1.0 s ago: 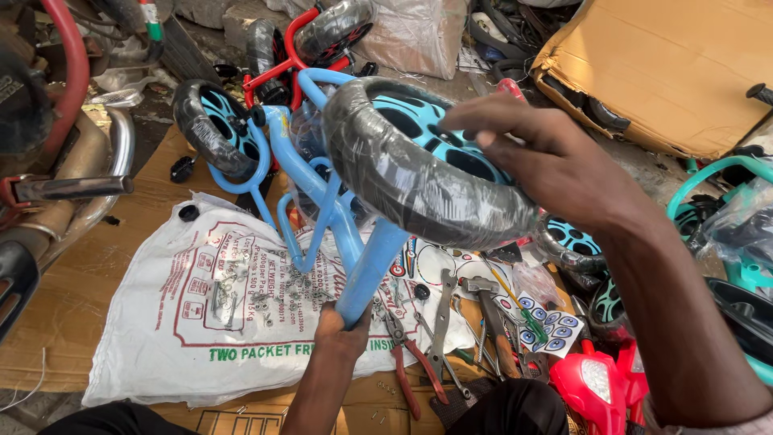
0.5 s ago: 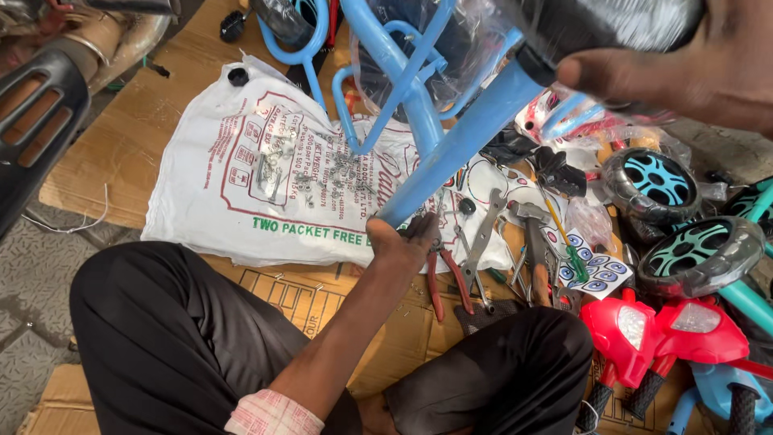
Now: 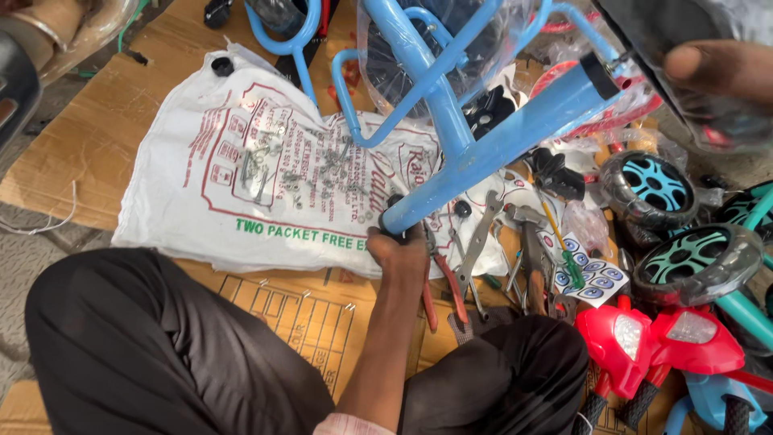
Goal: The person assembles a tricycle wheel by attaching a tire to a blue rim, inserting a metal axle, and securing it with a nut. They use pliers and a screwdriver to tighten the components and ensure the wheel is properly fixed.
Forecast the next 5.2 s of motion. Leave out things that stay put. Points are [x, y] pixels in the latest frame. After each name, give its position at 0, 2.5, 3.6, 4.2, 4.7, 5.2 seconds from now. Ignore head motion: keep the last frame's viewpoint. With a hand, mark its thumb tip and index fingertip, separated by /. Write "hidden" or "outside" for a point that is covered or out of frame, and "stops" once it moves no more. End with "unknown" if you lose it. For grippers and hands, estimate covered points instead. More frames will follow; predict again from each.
blue tricycle frame: [447, 121] [387, 123] [390, 12] [409, 12] stops
black wheel with blue hub: [700, 66] [374, 234] stops
left hand: [368, 222]/[383, 201] outside/[439, 3] [504, 33]/outside [500, 27]/[471, 3] [503, 26]/[471, 3] [509, 26]/outside
right hand: [676, 32]/[638, 45] [407, 275]/[418, 267] [284, 187]/[271, 172] [586, 17]/outside outside outside

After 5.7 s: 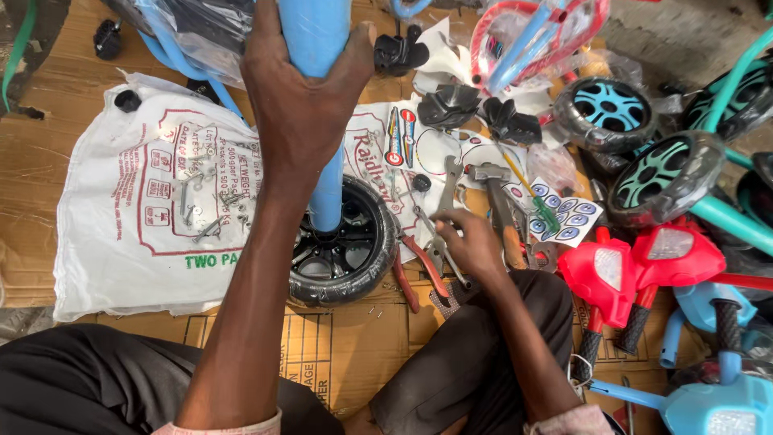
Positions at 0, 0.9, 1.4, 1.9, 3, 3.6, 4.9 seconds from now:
blue tricycle frame: [308, 60] [281, 99] [329, 46] outside outside [308, 17] [353, 107]
black wheel with blue hub: [606, 111] [609, 104] [646, 68] outside outside outside hidden
left hand: [367, 27]/[329, 21] [293, 190]/[255, 126] [341, 67]/[303, 44] [381, 39]/[342, 19] [387, 10]/outside [388, 26]/outside [171, 206]/[163, 193]
right hand: [441, 219]/[437, 211] [571, 145]/[602, 118] [683, 115]/[670, 116] outside outside outside unknown

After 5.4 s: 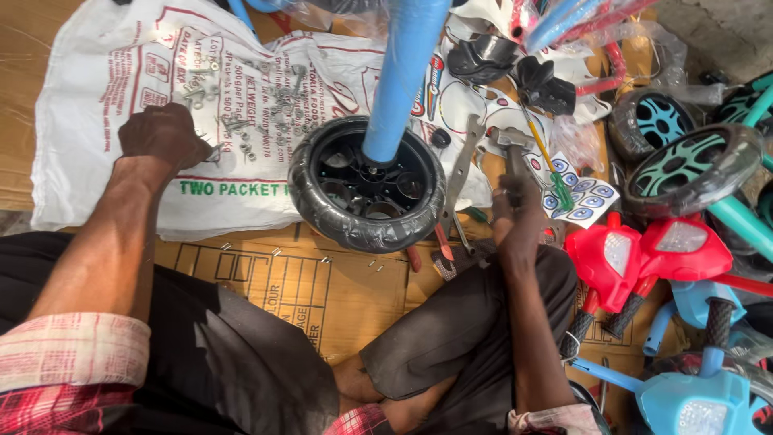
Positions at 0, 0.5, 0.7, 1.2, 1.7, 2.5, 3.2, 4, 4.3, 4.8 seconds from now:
red-handled pliers: [429, 245] [429, 245] [448, 225] [500, 244] [254, 208] [226, 206] [250, 196] [277, 209] stops
small metal pin: hidden hidden hidden [230, 134] [245, 108] [262, 124] [274, 117] [278, 134] [282, 133] [286, 138]
left hand: [204, 147]/[181, 135] [195, 142]/[174, 131] [192, 138]/[177, 127] [225, 121]/[224, 111] [223, 116]/[241, 107] [241, 123]/[257, 119] [262, 120]/[281, 129] [300, 135]/[288, 167] [315, 153]/[281, 176] [318, 151]/[272, 185]
right hand: [495, 187]/[500, 177] [435, 225]/[441, 212] [462, 225]/[462, 224] [496, 267]/[508, 207] [308, 242]/[318, 211] [301, 233]/[317, 193] [317, 224]/[333, 163] [327, 232]/[342, 191] [327, 231]/[347, 194] [351, 223]/[354, 191]

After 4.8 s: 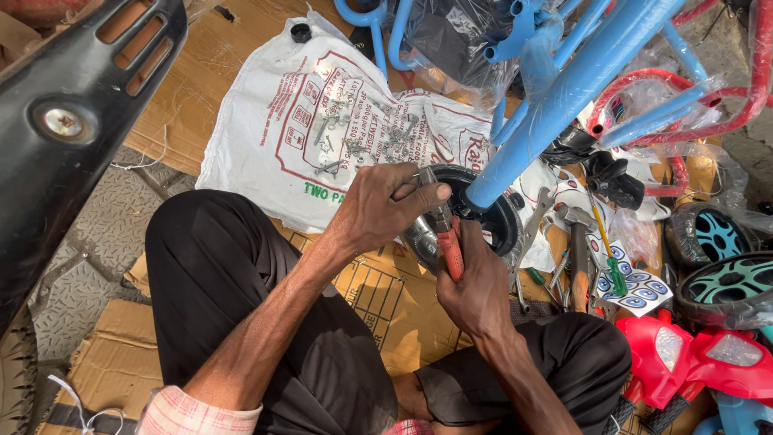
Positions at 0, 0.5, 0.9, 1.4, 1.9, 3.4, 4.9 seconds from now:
red-handled pliers: [443, 230] [448, 232] [455, 228] [455, 219] [457, 224] [470, 262] [465, 253]
small metal pin: [417, 176] [420, 180] hidden hidden hidden [443, 202] [434, 197]
left hand: [449, 192]/[396, 210] [448, 202]/[403, 217] [444, 190]/[422, 202] [425, 166]/[430, 177] [423, 169]/[423, 182] [437, 172]/[435, 202] [462, 205]/[430, 215]
right hand: [444, 257]/[455, 231] [451, 269]/[466, 229] [458, 259]/[467, 226] [441, 247]/[462, 208] [442, 251]/[460, 213] [442, 283]/[436, 268] [446, 270]/[468, 246]

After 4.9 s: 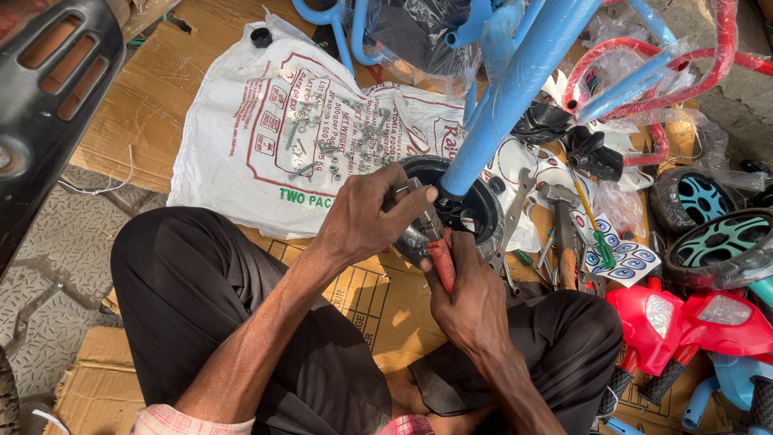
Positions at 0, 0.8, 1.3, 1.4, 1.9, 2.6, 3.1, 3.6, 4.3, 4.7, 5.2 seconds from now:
blue tricycle frame: [513, 75] [513, 75] [513, 75] [513, 75] [513, 75] [513, 75] [513, 75] [513, 75] outside outside outside
black wheel with blue hub: hidden hidden hidden hidden hidden hidden outside outside [685, 15] [719, 54] [763, 20]
red-handled pliers: [436, 242] [439, 233] [435, 232] [435, 229] [459, 228] [516, 241] [575, 222] stops
left hand: [431, 195]/[403, 208] [427, 191]/[394, 217] [422, 192]/[389, 219] [422, 192]/[392, 218] [396, 168]/[408, 191] [421, 198]/[427, 194] [486, 210]/[480, 196] outside outside outside outside
right hand: [425, 261]/[445, 234] [450, 272]/[457, 226] [450, 266]/[459, 224] [449, 263]/[457, 225] [450, 253]/[476, 212] [512, 230]/[514, 221] [480, 218]/[477, 214] outside outside outside outside

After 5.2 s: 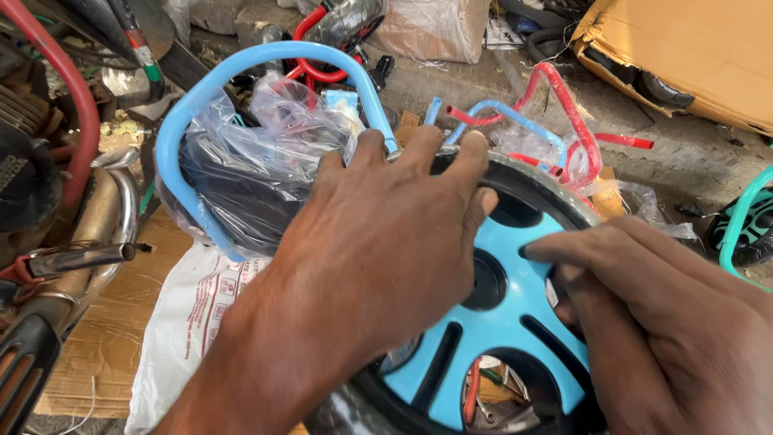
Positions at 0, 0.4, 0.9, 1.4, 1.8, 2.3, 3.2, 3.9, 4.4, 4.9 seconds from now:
blue tricycle frame: [290, 169] [248, 189] [248, 189] [248, 189] [233, 204] [239, 234] [260, 213] [257, 219] [254, 222] [269, 231]
black wheel with blue hub: [477, 302] [477, 307] [465, 310] [471, 318] [466, 336] [464, 356] [475, 315] [468, 313] [465, 328] [469, 321]
left hand: [481, 209]/[464, 139] [470, 227]/[463, 152] [459, 233]/[447, 153] [458, 225]/[459, 165] [470, 227]/[469, 166] [450, 198]/[448, 161] [384, 209]/[382, 202] [383, 211]/[379, 207] [392, 223]/[384, 218] [394, 229]/[390, 222]
right hand: [581, 272]/[546, 242] [581, 309]/[544, 268] [556, 279]/[514, 254] [585, 307]/[547, 281] [571, 285]/[545, 280] [612, 337]/[556, 301] [481, 120]/[574, 185] [399, 85]/[499, 184] [410, 186]/[443, 254] [545, 311]/[527, 295]

